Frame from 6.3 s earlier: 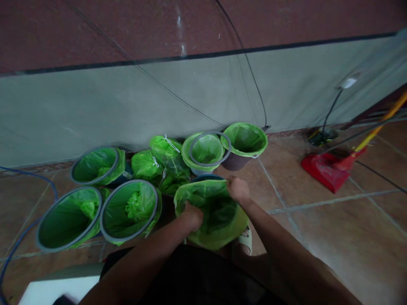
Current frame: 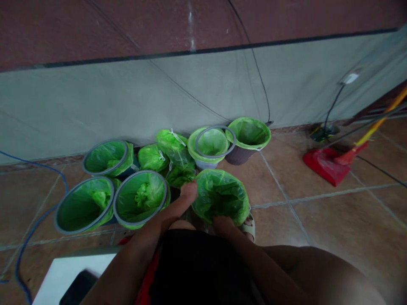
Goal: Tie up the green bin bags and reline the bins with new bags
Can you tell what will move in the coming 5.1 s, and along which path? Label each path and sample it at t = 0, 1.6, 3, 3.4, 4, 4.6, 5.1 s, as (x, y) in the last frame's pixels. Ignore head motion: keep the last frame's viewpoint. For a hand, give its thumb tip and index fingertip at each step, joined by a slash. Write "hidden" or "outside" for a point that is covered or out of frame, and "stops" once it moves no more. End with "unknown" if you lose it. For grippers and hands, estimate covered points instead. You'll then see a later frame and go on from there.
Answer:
green bin bag: (220, 198) (220, 190) stops
left hand: (196, 191)/(196, 187) (208, 165)/(203, 158) (214, 166)/(211, 167) (209, 172)/(208, 161) (210, 161)/(209, 165) (204, 174)/(205, 168) (218, 161)/(214, 165)
right hand: (215, 229)/(213, 227) (237, 167)/(240, 167) (222, 167)/(220, 166) (232, 172)/(231, 170) (229, 161)/(227, 167) (229, 175)/(227, 169) (221, 162)/(219, 165)

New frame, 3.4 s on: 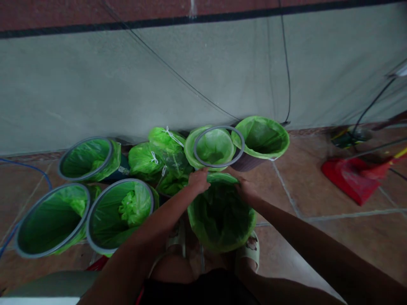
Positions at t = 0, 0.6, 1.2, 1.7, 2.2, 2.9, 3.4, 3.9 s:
green bin bag: (221, 212) (218, 210) (217, 212) (218, 213) (220, 212) (220, 212) (215, 206) (217, 208)
left hand: (209, 184)/(208, 171) (211, 171)/(209, 175) (202, 186)/(204, 178) (220, 172)/(216, 176) (211, 184)/(212, 173) (217, 178)/(214, 178) (207, 183)/(203, 165) (205, 169)/(205, 174)
right hand: (237, 186)/(236, 182) (234, 173)/(231, 179) (233, 190)/(231, 180) (225, 174)/(222, 176) unknown

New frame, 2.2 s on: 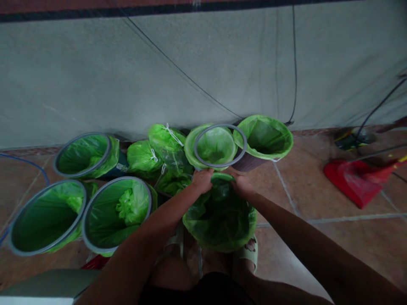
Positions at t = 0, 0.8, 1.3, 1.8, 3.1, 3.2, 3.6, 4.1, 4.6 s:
green bin bag: (220, 213) (220, 213) (215, 208) (217, 209) (216, 205) (215, 208) (216, 208) stops
grey plastic bin ring: (220, 146) (220, 146) (220, 146) (220, 146) (220, 146) (220, 146) (220, 146) (220, 146) (222, 167)
left hand: (212, 184)/(213, 172) (217, 178)/(214, 178) (207, 183)/(204, 164) (205, 168)/(205, 174) (205, 182)/(203, 167) (204, 181)/(198, 166) (205, 167)/(203, 172) (200, 183)/(203, 174) (197, 177)/(191, 164)

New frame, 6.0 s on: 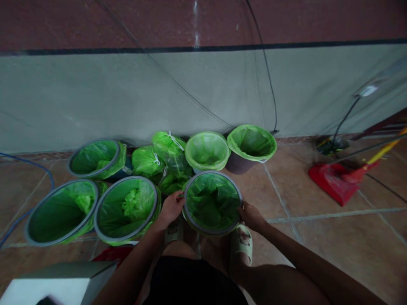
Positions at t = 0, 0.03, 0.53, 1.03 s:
left hand: (186, 199)/(186, 195) (185, 199)/(186, 195) (185, 199)/(186, 196) (186, 191)/(180, 185)
right hand: (239, 208)/(238, 209) (239, 208)/(238, 209) (237, 208)/(236, 211) (235, 189)/(238, 183)

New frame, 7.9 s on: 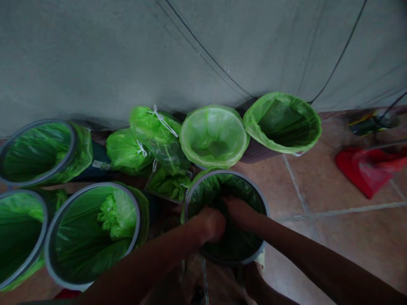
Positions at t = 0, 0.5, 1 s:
left hand: (221, 232)/(217, 228) (216, 215)/(216, 213) (220, 237)/(212, 233)

